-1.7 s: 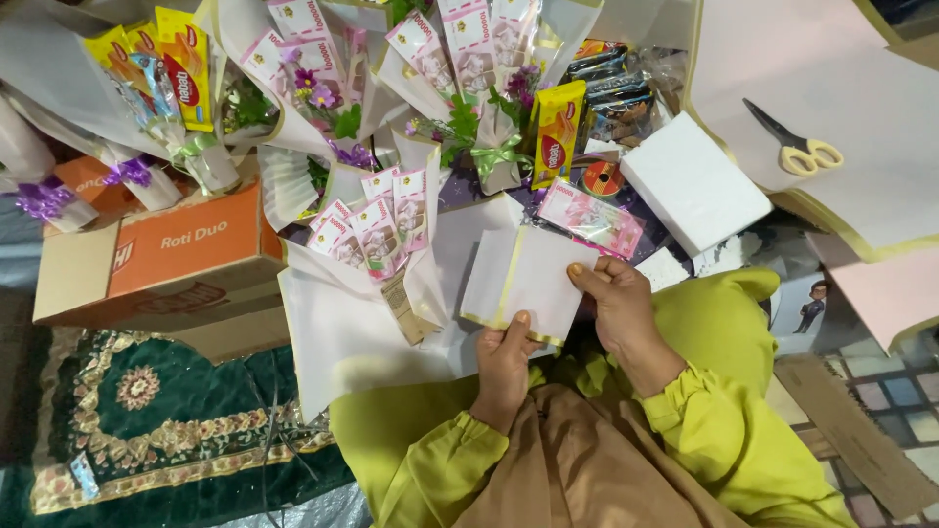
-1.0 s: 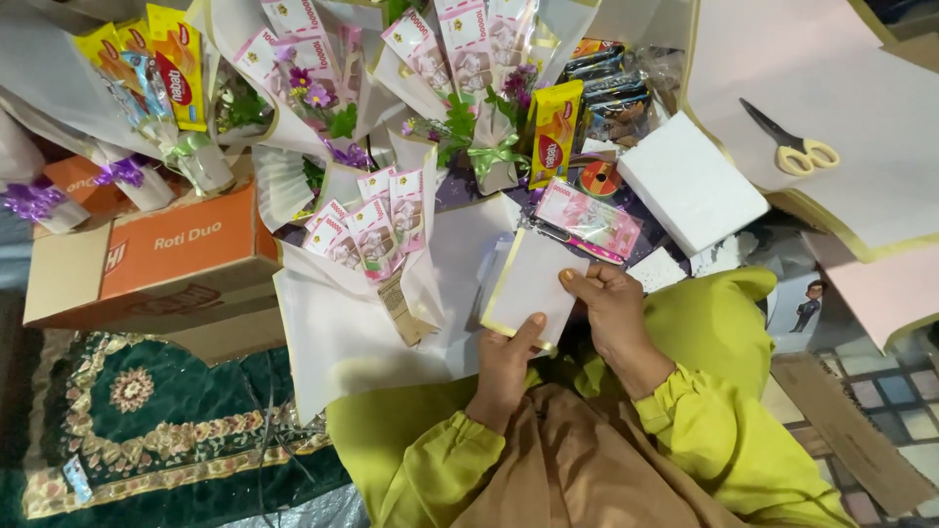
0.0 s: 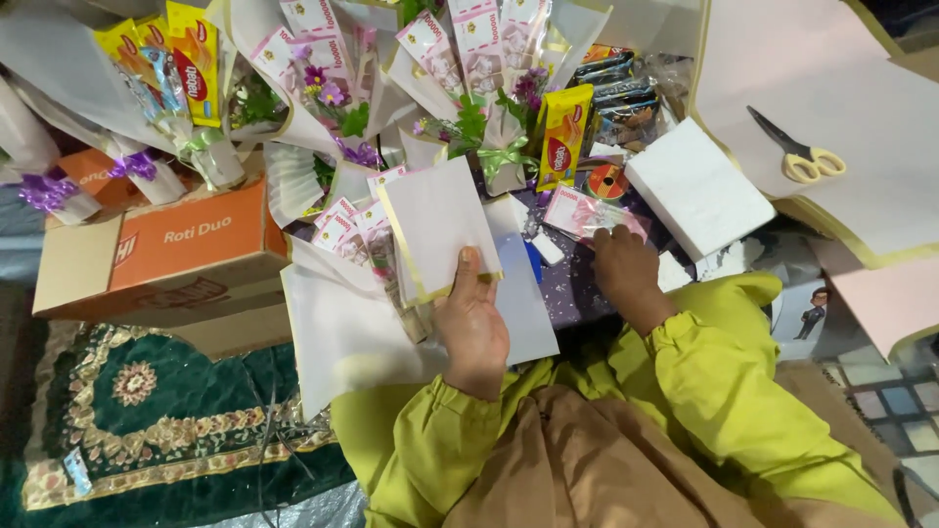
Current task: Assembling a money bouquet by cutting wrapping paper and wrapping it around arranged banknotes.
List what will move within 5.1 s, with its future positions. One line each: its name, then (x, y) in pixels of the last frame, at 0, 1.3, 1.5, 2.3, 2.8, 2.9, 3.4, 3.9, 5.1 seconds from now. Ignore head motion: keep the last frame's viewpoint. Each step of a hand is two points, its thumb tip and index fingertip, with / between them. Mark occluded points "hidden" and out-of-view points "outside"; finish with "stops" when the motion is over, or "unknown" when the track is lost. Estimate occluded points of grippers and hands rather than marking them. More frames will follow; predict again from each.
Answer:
small gold-edged wrapping paper piece: (437, 227) (448, 213) (456, 216) (484, 240) (487, 243) (484, 247) (501, 258) (512, 268) (525, 283)
pink-handled knife: hidden (545, 300) (544, 298) (553, 299) (553, 299) (555, 298) (565, 298) (567, 291) (579, 244)
left hand: (469, 249)/(459, 253) (479, 237)/(471, 233) (483, 241)/(475, 237) (511, 262)/(511, 266) (520, 268)/(511, 264) (510, 263)/(501, 258) (533, 287)/(519, 277) (538, 294)/(521, 283) (544, 298)/(530, 286)
right hand: (597, 265)/(606, 244) (563, 320)/(554, 335) (563, 318)/(552, 331) (561, 314)/(545, 331) (559, 311)/(545, 334) (562, 315)/(550, 337) (574, 302)/(557, 323) (576, 299)/(562, 319) (587, 263)/(571, 282)

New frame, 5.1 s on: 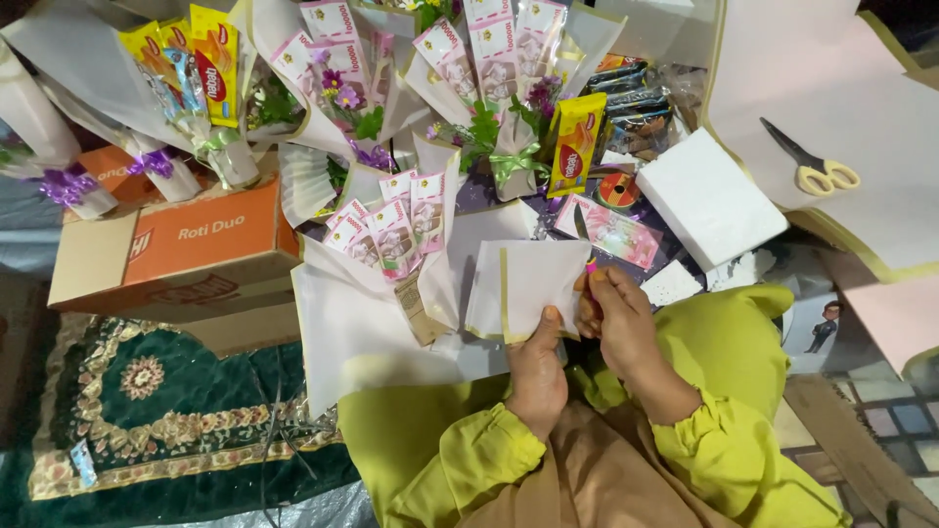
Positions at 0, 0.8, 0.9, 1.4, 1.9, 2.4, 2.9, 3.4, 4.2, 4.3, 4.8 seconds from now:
small gold-edged wrapping paper piece: (531, 287) (542, 288) (559, 278) (568, 257) (611, 218) (562, 254) (550, 258) (543, 257) (549, 243) stops
small gold-edged wrapping paper piece: hidden hidden hidden hidden (546, 215) (593, 230) hidden hidden hidden hidden hidden
pink-handled knife: (587, 249) (606, 232) (607, 235) (612, 250) (618, 268) hidden hidden hidden hidden hidden hidden
money bouquet with cardboard handle: (393, 242) (393, 242) (393, 242) (393, 242) (393, 242) (393, 242) (393, 242) (387, 239) (398, 230) (397, 226) (326, 203)
left hand: (550, 303)/(536, 291) (555, 315)/(537, 298) (564, 306)/(547, 291) (561, 281)/(544, 276) (536, 250)/(527, 243) (526, 272)/(527, 253) (402, 311)/(392, 311) (423, 301)/(357, 285) (448, 284)/(361, 288) (447, 285)/(370, 295) (427, 279)/(405, 257)
right hand: (594, 268)/(578, 287) (610, 230)/(605, 238) (608, 236)/(607, 238) (592, 230)/(602, 214) (656, 206)/(662, 203) (576, 232)/(603, 184) (588, 241)/(593, 231) (577, 240)/(584, 232) (591, 240)/(599, 228) (594, 238)/(601, 226) (591, 242)/(598, 235)

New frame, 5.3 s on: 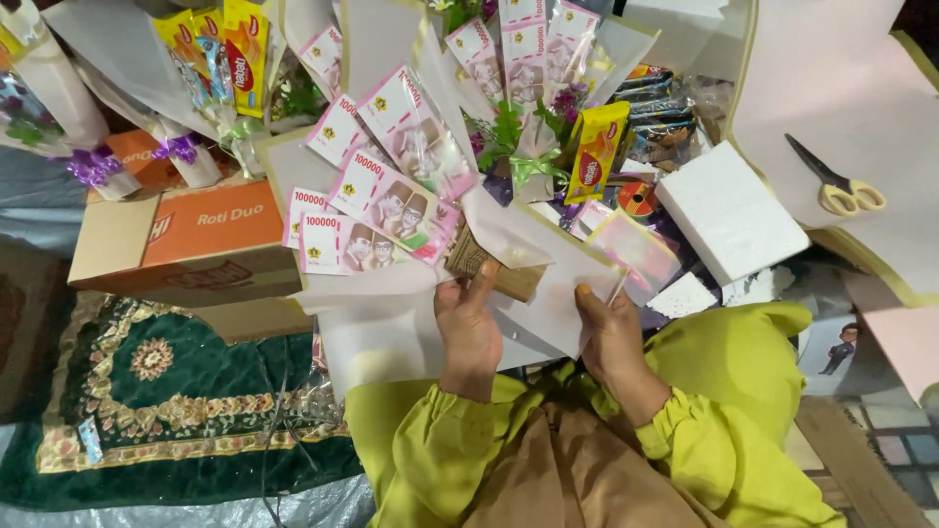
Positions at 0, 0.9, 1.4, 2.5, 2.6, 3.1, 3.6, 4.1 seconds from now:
small gold-edged wrapping paper piece: (552, 276) (567, 284) (571, 288) (548, 313) (552, 317) (569, 315) (578, 323) (581, 320)
money bouquet with cardboard handle: (399, 198) (432, 181) (460, 180) (474, 169) (477, 169) (522, 172) (541, 176) (540, 176)
left hand: (494, 266)/(470, 250) (512, 277)/(493, 257) (533, 291)/(489, 242) (526, 282)/(498, 251) (525, 286)/(498, 255) (546, 293)/(508, 237) (558, 299)/(529, 249) (568, 295)/(539, 254)
right hand: (584, 292)/(588, 285) (597, 273)/(605, 271) (585, 275)/(591, 269) (551, 311)/(551, 293) (565, 296)/(567, 278) (565, 285)/(574, 271) (583, 303)/(586, 263) (572, 297)/(582, 247)

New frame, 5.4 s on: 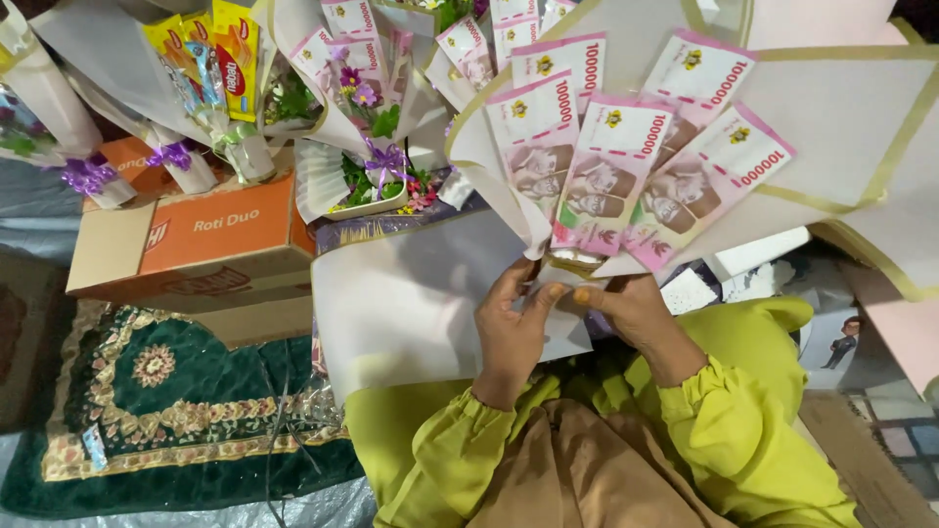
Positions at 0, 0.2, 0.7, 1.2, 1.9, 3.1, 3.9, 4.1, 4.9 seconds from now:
small gold-edged wrapping paper piece: (566, 314) (568, 308) (569, 312) (567, 319) (567, 324) stops
money bouquet with cardboard handle: (609, 173) (594, 164) (575, 166) (580, 170) (555, 178) (549, 191) (559, 183) (564, 183) (591, 187)
left hand: (562, 285)/(534, 255) (560, 284)/(537, 265) (557, 284)/(533, 288) (545, 283)/(527, 296) (562, 295)/(524, 261) (550, 313)/(525, 281) (557, 304)/(530, 274) (570, 306)/(540, 272) (538, 295)/(524, 297)
right hand: (573, 299)/(588, 239) (571, 293)/(593, 235) (575, 296)/(589, 247) (578, 302)/(590, 253) (592, 309)/(601, 243) (593, 283)/(605, 244) (573, 305)/(586, 263) (577, 298)/(589, 270) (590, 294)/(602, 273)

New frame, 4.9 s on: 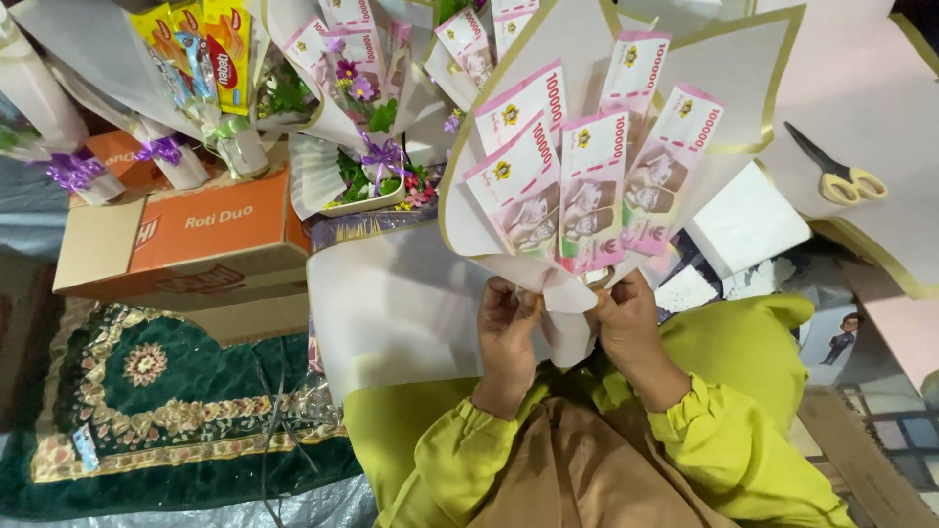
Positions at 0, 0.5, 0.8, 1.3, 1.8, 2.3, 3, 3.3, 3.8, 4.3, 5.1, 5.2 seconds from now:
small gold-edged wrapping paper piece: (566, 326) (564, 332) (563, 333) (565, 325) (570, 319) (564, 286) (539, 327) (544, 336) (541, 317) (545, 301) (533, 319) (533, 320)
money bouquet with cardboard handle: (590, 183) (591, 186) (591, 187) (593, 183) (577, 172) (519, 161) (394, 218) (411, 210) (437, 205) (435, 203) (453, 172) (458, 172)
left hand: (536, 293)/(522, 294) (526, 282)/(516, 284) (532, 283)/(511, 287) (534, 278)/(536, 272) (576, 296)/(554, 268) (539, 280)/(526, 253) (518, 305)/(512, 274) (526, 318)/(519, 281) (535, 302)/(520, 277) (531, 298)/(503, 264) (520, 292)/(497, 258) (525, 293)/(494, 253)
right hand: (588, 291)/(600, 270) (580, 300)/(596, 271) (582, 297)/(596, 271) (580, 302)/(601, 266) (577, 288)/(594, 262) (548, 294)/(575, 257) (535, 314)/(528, 285) (537, 290)/(544, 279) (548, 282)/(557, 273) (534, 297)/(568, 235) (534, 297)/(552, 252) (531, 301)/(550, 255)

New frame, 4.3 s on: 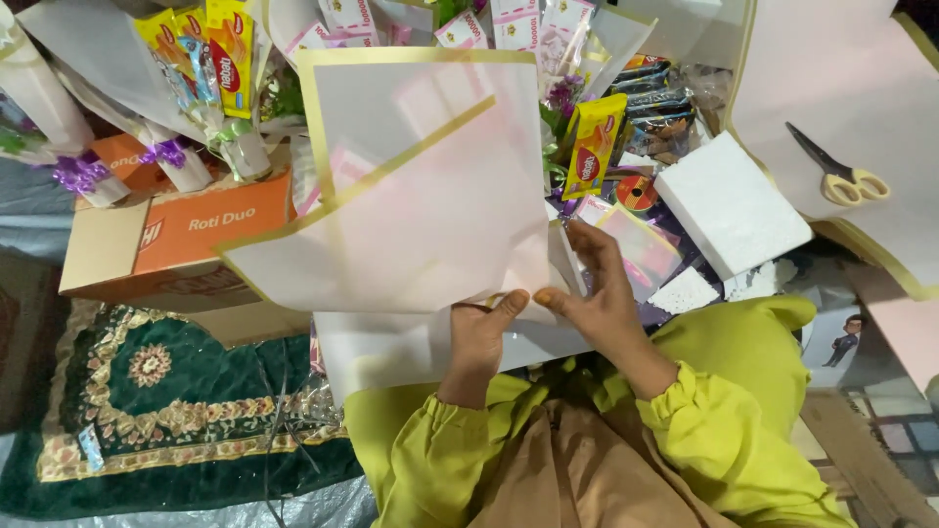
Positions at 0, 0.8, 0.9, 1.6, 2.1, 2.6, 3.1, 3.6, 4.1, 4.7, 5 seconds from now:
small gold-edged wrapping paper piece: (546, 301) (534, 318) (534, 320) (519, 310) (531, 311) (534, 322) (554, 300) (542, 300) (536, 301) (537, 301) (530, 306)
money bouquet with cardboard handle: (437, 202) (455, 171) (460, 172) (461, 160) (455, 166) (447, 175) stops
left hand: (532, 297)/(505, 263) (522, 291)/(500, 257) (526, 293)/(496, 253) (491, 316)/(484, 248) (515, 303)/(513, 271) (524, 301)/(512, 267) (518, 301)/(499, 265) (511, 289)/(492, 265) (522, 288)/(502, 266) stops
right hand: (535, 296)/(569, 235) (534, 297)/(553, 252) (532, 301)/(551, 255) (535, 293)/(553, 252) (535, 297)/(555, 252) (527, 299)/(546, 253) (553, 258)/(558, 240) (555, 265)/(557, 255) (543, 267)/(547, 269) (551, 258)/(553, 256) (543, 264)/(545, 264)

